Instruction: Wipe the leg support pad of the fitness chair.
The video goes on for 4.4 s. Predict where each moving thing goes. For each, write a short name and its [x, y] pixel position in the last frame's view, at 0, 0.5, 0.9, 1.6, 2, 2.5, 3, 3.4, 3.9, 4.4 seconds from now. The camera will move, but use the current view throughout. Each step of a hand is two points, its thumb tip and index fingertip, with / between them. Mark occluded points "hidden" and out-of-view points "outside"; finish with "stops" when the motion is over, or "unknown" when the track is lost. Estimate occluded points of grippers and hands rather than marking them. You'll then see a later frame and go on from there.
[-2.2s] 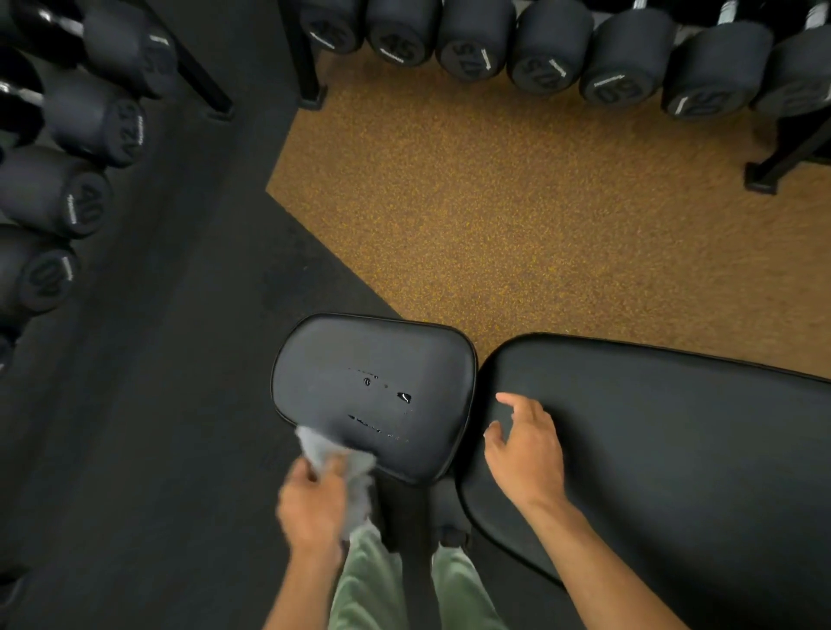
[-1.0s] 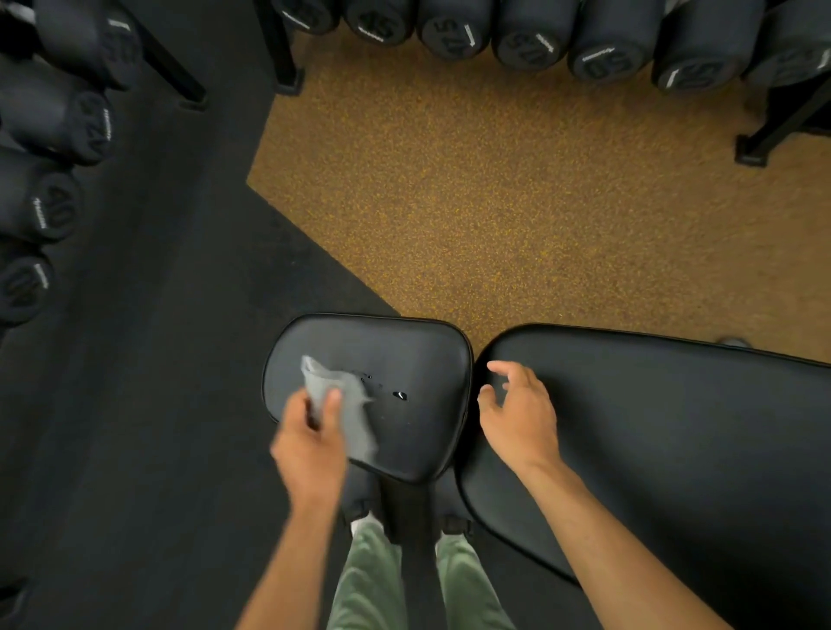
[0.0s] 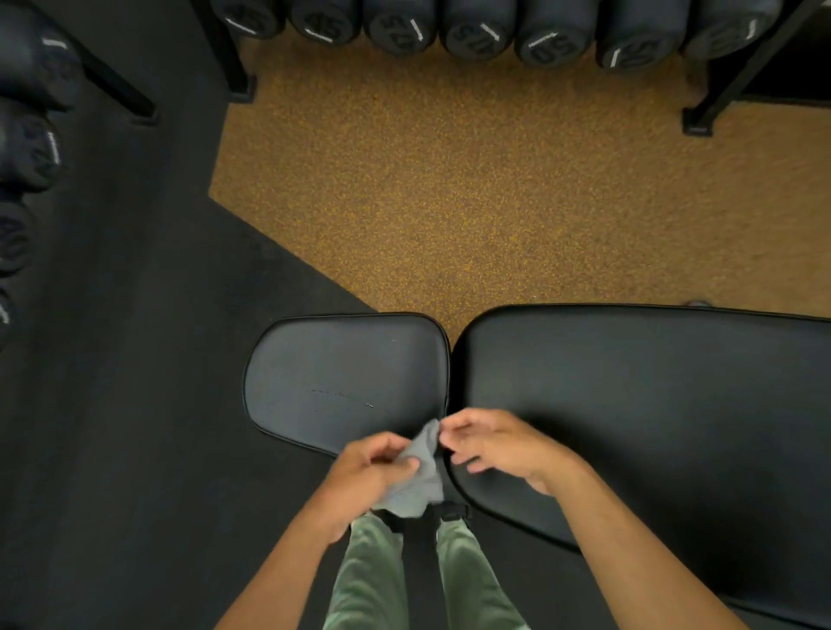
grey cloth rag: [418, 475] [411, 453] [402, 447] [400, 428] [383, 397] [313, 303] [341, 379] [347, 380] [375, 407] [311, 384]
left hand: [419, 465]/[422, 457] [401, 446]/[410, 425] [409, 452]/[398, 411] [381, 427]/[388, 414] [367, 383]/[377, 379] [258, 275]/[279, 266] [304, 458]/[304, 435] [390, 341]/[359, 306] [453, 429]/[454, 379] [314, 350]/[282, 319]
right hand: [444, 443]/[438, 431] [412, 436]/[426, 438] [399, 457]/[389, 415] [359, 398]/[394, 409] [338, 388]/[374, 380] [394, 302]/[376, 294] [395, 473]/[393, 433] [427, 374]/[430, 362] stops

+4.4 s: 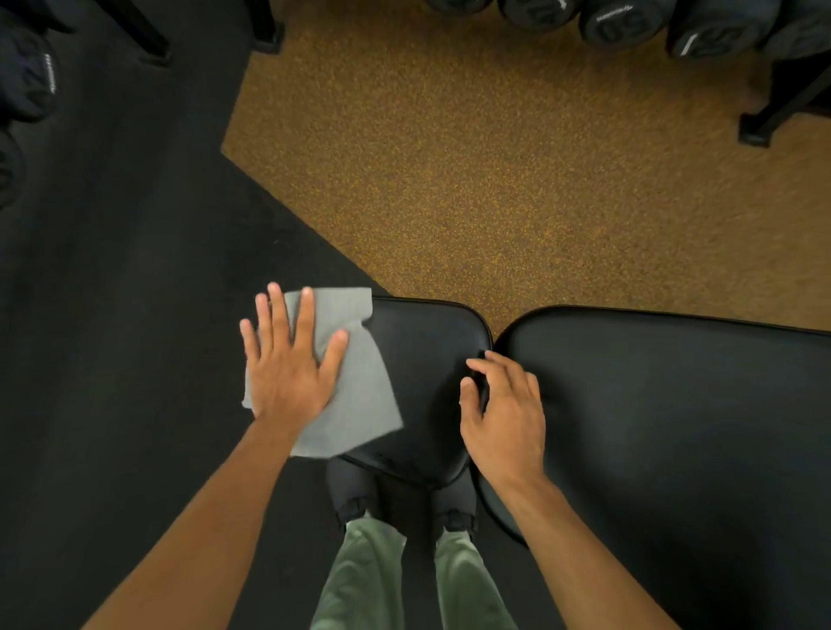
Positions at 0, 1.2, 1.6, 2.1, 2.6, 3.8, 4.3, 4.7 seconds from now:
grey cloth rag: [330, 374] [317, 381] [258, 407] [344, 421] [427, 423] [450, 357] [300, 358] [348, 444]
left hand: [337, 335]/[302, 295] [314, 357]/[286, 313] [188, 389]/[198, 400] [388, 441]/[353, 419] [434, 449]/[434, 418] [482, 306]/[466, 312] [272, 294]/[270, 313] [277, 410]/[312, 442]
right hand: [470, 383]/[475, 365] [441, 418]/[436, 387] [464, 407]/[462, 376] [475, 416]/[474, 388] [484, 409]/[481, 383] [491, 363]/[495, 337] [464, 359]/[470, 330] [460, 368]/[467, 337]

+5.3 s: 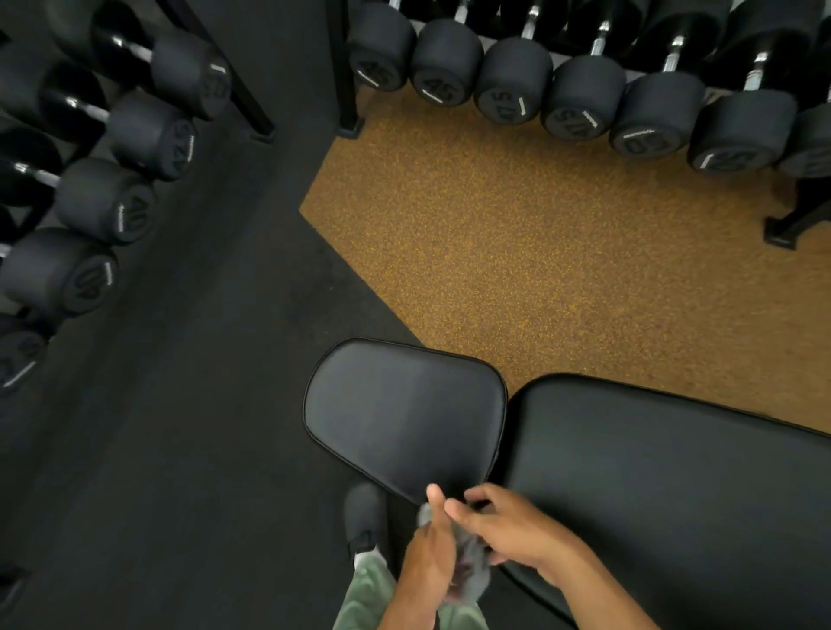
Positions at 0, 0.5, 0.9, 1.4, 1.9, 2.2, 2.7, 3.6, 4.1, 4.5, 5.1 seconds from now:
grey cloth rag: [465, 559] [482, 508] [491, 483] [431, 345] [320, 416] [314, 448] [343, 420] [344, 429] [456, 489] [348, 377] [498, 462]
left hand: [427, 480]/[457, 524] [416, 469]/[435, 491] [380, 474]/[405, 492] [347, 436]/[373, 449] [298, 373]/[304, 368] [321, 423]/[314, 410] [340, 454]/[347, 419] [340, 467]/[350, 427] [441, 517]/[456, 484] [343, 408]/[348, 378] [481, 479]/[499, 446]
right hand: [444, 506]/[461, 502] [495, 484]/[492, 491] [511, 447]/[514, 463] [431, 343]/[427, 346] [321, 410]/[306, 394] [345, 425]/[336, 389] [432, 403]/[417, 385] [472, 431]/[455, 412] [492, 431]/[471, 412] [505, 426]/[489, 403] [518, 412]/[505, 390]

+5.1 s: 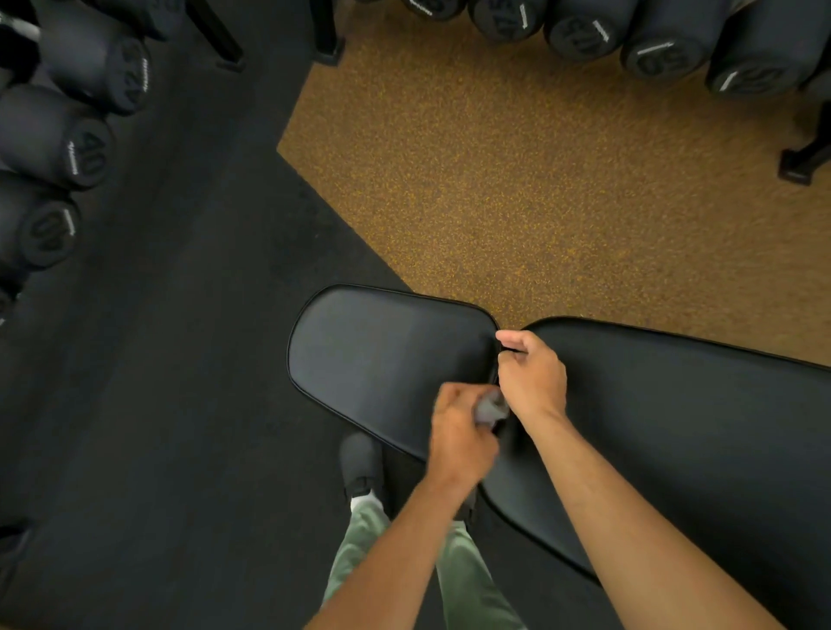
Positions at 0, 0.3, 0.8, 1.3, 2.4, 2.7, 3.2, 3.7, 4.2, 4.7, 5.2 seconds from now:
grey cloth rag: [491, 408] [315, 301] [494, 342] [447, 288] [414, 286] [487, 397] [361, 343] [470, 313] [476, 457] [384, 473] [504, 472]
left hand: [474, 426]/[492, 392] [313, 313]/[307, 288] [485, 372]/[491, 341] [428, 308]/[452, 282] [389, 304]/[421, 284] [461, 421]/[494, 400] [349, 358]/[369, 328] [452, 340]/[471, 315] [446, 482]/[485, 465] [383, 472]/[379, 463] [499, 453]/[503, 447]
right hand: [513, 357]/[499, 335] [512, 359]/[499, 335] [534, 347]/[529, 325] [540, 354]/[534, 334] [536, 363]/[529, 343] [531, 366]/[525, 345] [526, 364]/[518, 343] [533, 363]/[525, 342] [527, 366]/[519, 345] [520, 375]/[512, 355] [525, 387]/[516, 366]

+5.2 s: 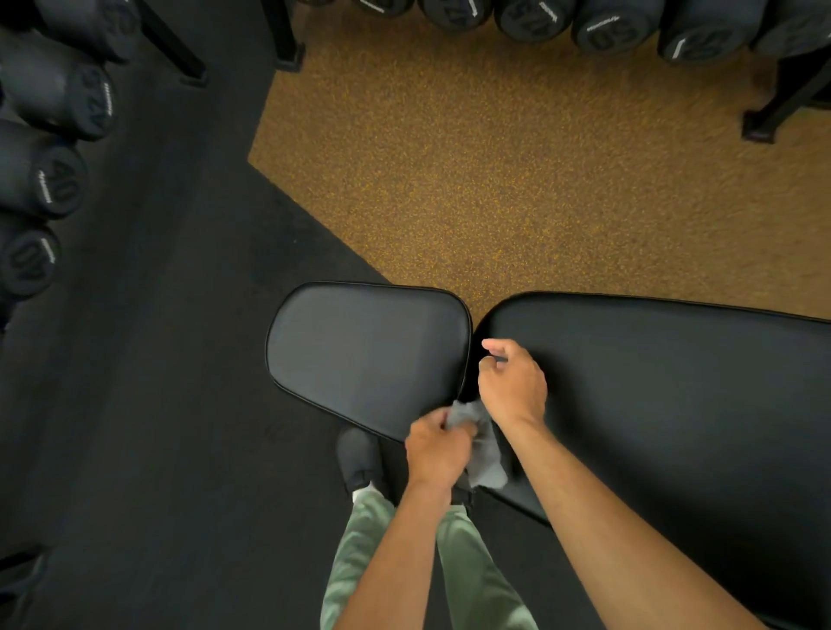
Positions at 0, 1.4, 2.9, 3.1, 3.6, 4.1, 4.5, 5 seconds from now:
grey cloth rag: [478, 444] [471, 347] [355, 299] [353, 288] [442, 428] [416, 389] [414, 466] [461, 454]
left hand: [472, 427]/[475, 421] [473, 362]/[470, 338] [342, 325]/[352, 293] [342, 316]/[349, 289] [420, 450]/[452, 425] [399, 417]/[420, 386] [400, 489]/[419, 454] [457, 477]/[462, 447]
right hand: [493, 361]/[484, 342] [514, 323]/[501, 320] [491, 329]/[480, 327] [486, 334]/[475, 331] [476, 341]/[470, 335] [472, 359]/[469, 352] [468, 376]/[464, 370] [473, 385]/[467, 378]

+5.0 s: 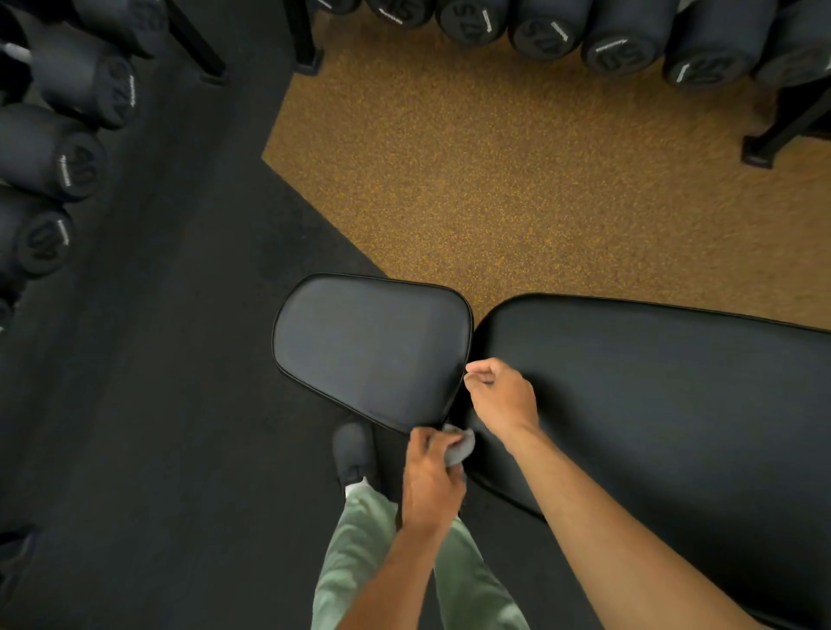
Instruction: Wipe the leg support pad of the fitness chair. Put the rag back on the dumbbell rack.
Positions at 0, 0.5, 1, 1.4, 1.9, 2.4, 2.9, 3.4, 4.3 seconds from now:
grey cloth rag: [457, 446] [435, 453] [364, 420] [456, 464] [444, 438] [383, 469] [73, 453] outside outside
left hand: [452, 468]/[458, 439] [439, 458]/[431, 444] [376, 428]/[366, 407] [464, 482]/[462, 452] [450, 425]/[444, 390] [389, 432]/[386, 412] [37, 403]/[67, 413] outside outside
right hand: [472, 378]/[466, 371] [475, 386]/[468, 379] [469, 389]/[460, 381] [464, 400]/[455, 394] [444, 391]/[442, 386] [400, 426]/[404, 413] [77, 388]/[112, 390] outside outside

